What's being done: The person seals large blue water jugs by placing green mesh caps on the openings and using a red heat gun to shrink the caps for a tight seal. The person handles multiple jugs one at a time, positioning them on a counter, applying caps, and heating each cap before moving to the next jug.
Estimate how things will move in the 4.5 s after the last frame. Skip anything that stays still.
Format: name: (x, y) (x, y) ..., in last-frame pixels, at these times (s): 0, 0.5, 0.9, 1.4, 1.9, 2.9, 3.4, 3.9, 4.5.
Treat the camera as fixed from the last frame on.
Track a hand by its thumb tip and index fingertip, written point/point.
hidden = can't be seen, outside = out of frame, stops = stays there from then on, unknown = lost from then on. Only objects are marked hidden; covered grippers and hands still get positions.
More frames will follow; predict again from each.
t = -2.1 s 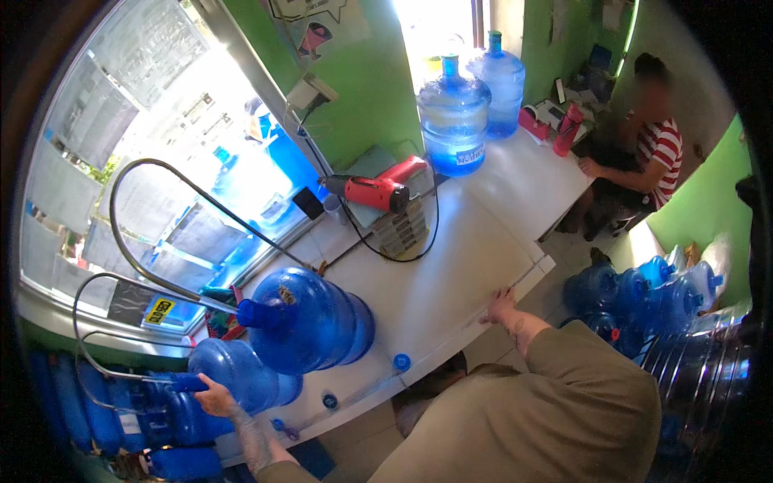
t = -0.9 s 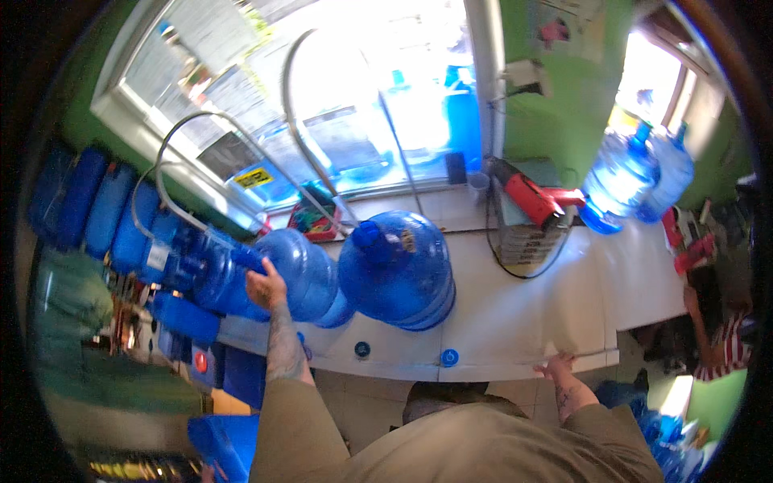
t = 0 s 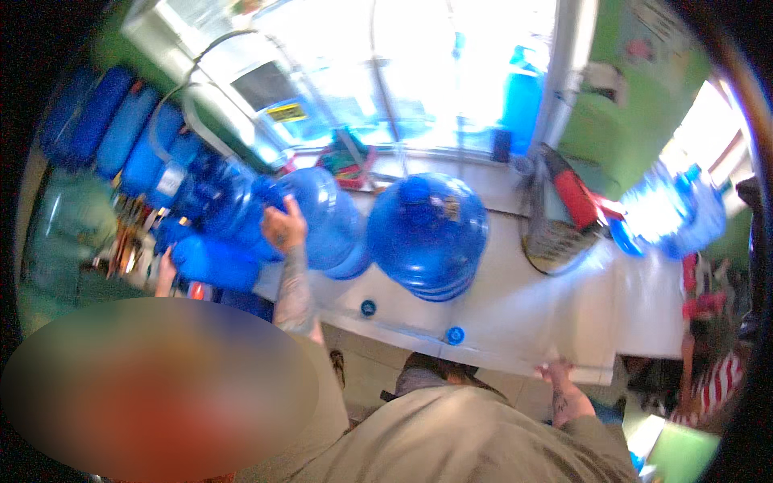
left hand: (288, 197)/(277, 211) (285, 197)/(270, 207) (286, 198)/(272, 209) (285, 197)/(273, 210) (281, 196)/(269, 210) (325, 225)/(304, 221) (553, 310)/(552, 303) (679, 175)/(670, 158) (675, 207)/(670, 170)
right hand: (532, 373)/(550, 363) (528, 368)/(562, 358) (529, 368)/(563, 358) (527, 371)/(553, 362) (524, 369)/(555, 358) (517, 365)/(553, 357) (519, 366)/(536, 355) (626, 413)/(624, 416) (727, 234)/(730, 226)

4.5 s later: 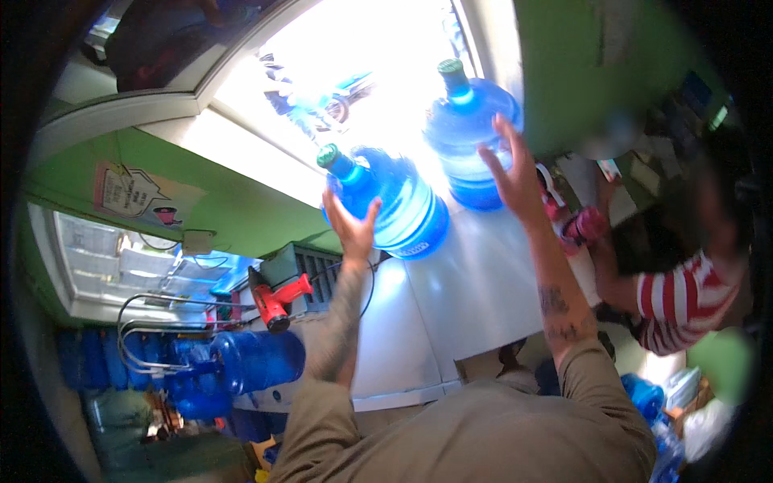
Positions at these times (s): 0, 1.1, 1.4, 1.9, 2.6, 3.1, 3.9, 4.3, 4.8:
light blue water jug with green cap and white label: (389, 205) (367, 145) (363, 142) (341, 141) (309, 145) (309, 145) hidden hidden hidden
blue water jug with green cap and worn lettering: (475, 139) (475, 139) (475, 139) (475, 139) (475, 139) (460, 145) (402, 156) (359, 133) (359, 133)
left hand: (380, 205)/(331, 188) (335, 200)/(310, 186) (242, 171)/(195, 175) (235, 178)/(188, 188) (246, 175)/(205, 175) (250, 169)/(209, 169) (251, 174)/(208, 174) (261, 161)/(222, 157) (389, 392)/(391, 371)
right hand: (482, 154)/(500, 124) (444, 127)/(451, 105) (401, 143)/(412, 136) (372, 100)/(373, 101) (395, 166)/(400, 147) (465, 75)/(450, 97) (406, 208)/(448, 168) (435, 228)/(437, 214) (519, 424)/(525, 426)

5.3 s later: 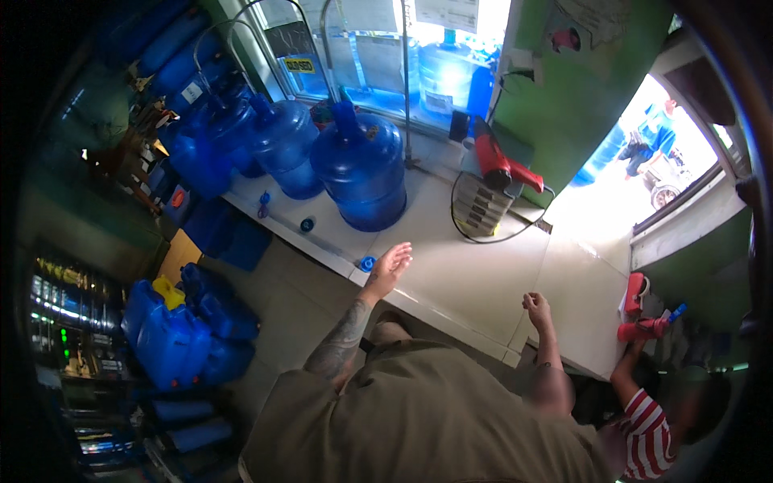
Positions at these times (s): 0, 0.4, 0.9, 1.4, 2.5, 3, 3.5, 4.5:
left hand: (406, 258)/(405, 243) (271, 141)/(258, 135) (273, 119)/(276, 121) (284, 102)/(288, 100) (307, 100)/(303, 109) (305, 99)/(302, 108) (307, 99)/(304, 107) (299, 110)/(303, 112)
right hand: (525, 296)/(524, 298) (435, 224)/(439, 216) (349, 140)/(376, 118) (401, 122)/(412, 124) (435, 151)/(447, 134) (438, 146)/(447, 137) (444, 145)/(452, 141) (410, 119)/(422, 134)

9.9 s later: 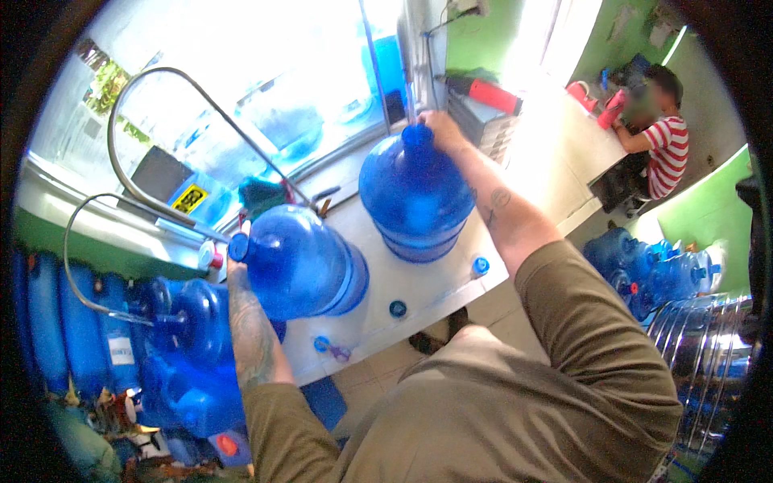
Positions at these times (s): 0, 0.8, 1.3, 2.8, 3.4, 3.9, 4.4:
left hand: (246, 231)/(251, 229) (194, 246)/(195, 236) outside unknown
right hand: (408, 122)/(416, 128) (437, 128)/(436, 123) (549, 106)/(542, 103) unknown

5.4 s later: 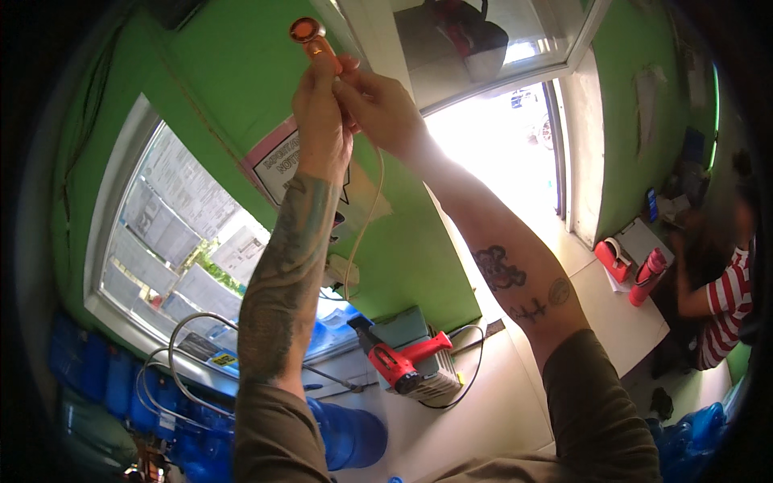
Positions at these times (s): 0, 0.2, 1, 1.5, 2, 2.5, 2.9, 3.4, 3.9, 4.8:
white charger with cable: (337, 270) (337, 270) (337, 270) (337, 270) (337, 270) (318, 287) (285, 303) (233, 384) outside outside
left hand: (313, 54)/(342, 59) (313, 46)/(339, 49) (358, 18)/(368, 20) (361, 16)/(371, 18) (314, 269)/(294, 251) (333, 290)/(316, 273) (301, 298)/(292, 290) (278, 371)/(251, 329) (296, 475)/(368, 479) outside
right hand: (335, 88)/(334, 98) (339, 88)/(339, 96) (419, 206)/(418, 208) (424, 234)/(424, 236) (382, 246)/(380, 237) (338, 289)/(334, 267) (354, 282)/(350, 254) (385, 333)/(389, 288) outside outside

